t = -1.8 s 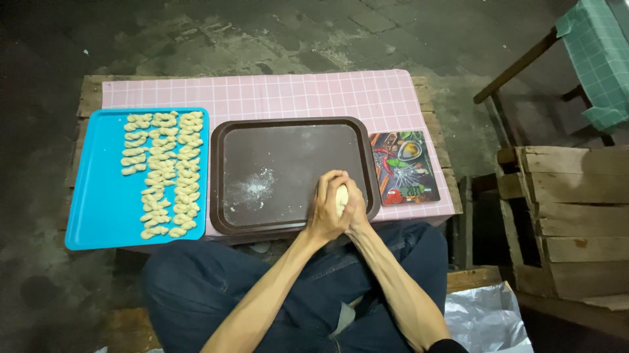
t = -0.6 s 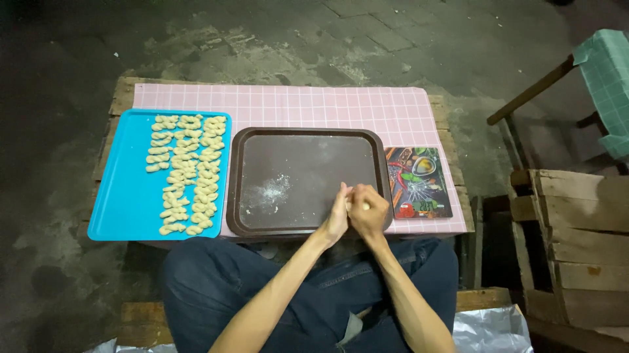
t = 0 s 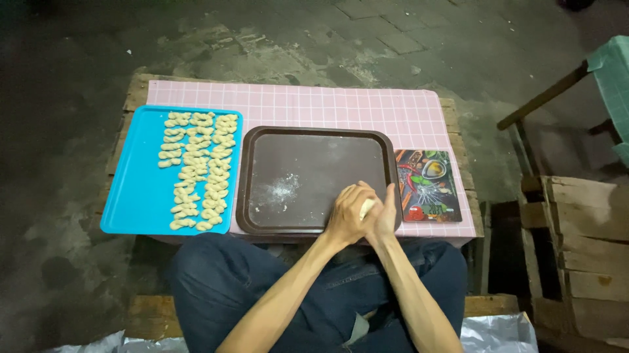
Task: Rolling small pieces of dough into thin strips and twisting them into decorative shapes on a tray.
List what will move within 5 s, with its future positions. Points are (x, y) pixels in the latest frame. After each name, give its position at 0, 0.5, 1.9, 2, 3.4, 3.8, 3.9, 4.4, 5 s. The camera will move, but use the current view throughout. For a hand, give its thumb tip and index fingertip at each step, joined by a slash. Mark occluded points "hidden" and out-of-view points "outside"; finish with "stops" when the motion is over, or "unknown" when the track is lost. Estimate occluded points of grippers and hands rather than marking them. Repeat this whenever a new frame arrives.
large lump of dough: (367, 207) (333, 196) (358, 191) (353, 191) (328, 180) (311, 187) (311, 185) (292, 164) (295, 162)
small piece of dough: hidden hidden hidden hidden hidden (338, 189) (357, 181) (361, 180) (418, 186)
left hand: (381, 206)/(375, 200) (359, 179)/(357, 196) (357, 220)/(371, 184) (350, 216)/(364, 185) (328, 189)/(333, 187) (317, 193)/(313, 197) (315, 191)/(313, 195) (283, 173)/(288, 148) (300, 161)/(298, 145)
right hand: (394, 184)/(362, 183) (366, 189)/(348, 185) (367, 190)/(355, 195) (356, 193)/(349, 197) (337, 188)/(333, 187) (343, 189)/(338, 186) (356, 184)/(351, 180) (364, 185)/(366, 170) (428, 184)/(428, 180)

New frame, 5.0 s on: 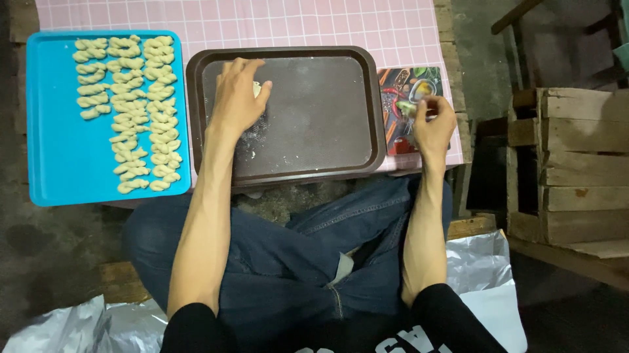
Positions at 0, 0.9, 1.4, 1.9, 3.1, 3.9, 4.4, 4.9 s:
small piece of dough: (411, 108) (412, 105) (412, 105) (411, 105) (394, 104) (374, 123) (341, 124) (317, 120)
left hand: (266, 85)/(261, 63) (277, 80)/(264, 45) (272, 68)/(254, 34) (276, 70)/(252, 36) (259, 65)/(295, 63) (371, 140)/(371, 106) (327, 123)/(337, 94) (303, 91)/(316, 70)
right hand: (423, 105)/(423, 100) (468, 95)/(435, 96) (480, 96)/(429, 91) (426, 114)/(418, 102) (393, 105)/(393, 100) (406, 102)/(387, 73) (364, 117)/(350, 89) (330, 130)/(319, 104)

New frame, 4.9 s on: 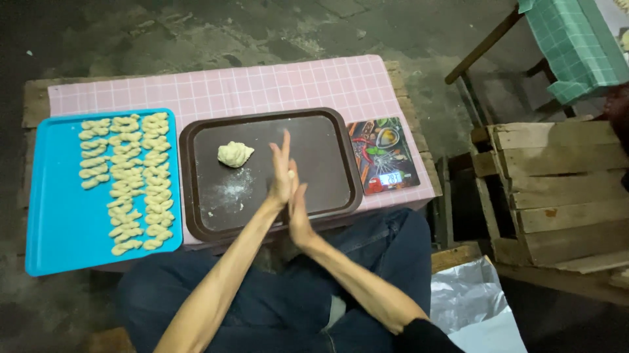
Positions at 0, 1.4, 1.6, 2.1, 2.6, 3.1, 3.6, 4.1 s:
small piece of dough: (291, 175) hidden (314, 195) (279, 188) (283, 190) (277, 175) (288, 189) (282, 162)
left hand: (276, 151)/(287, 133) (310, 168)/(313, 165) (318, 195)/(317, 189) (267, 180)/(269, 166) (274, 187)/(269, 179) (262, 162)/(260, 148) stops
right hand: (302, 182)/(291, 160) (310, 170)/(315, 144) (328, 153)/(306, 149) (303, 167)/(304, 165) (297, 191)/(295, 183) (276, 175)/(288, 152) (287, 213)/(302, 183) (275, 157)/(292, 132)

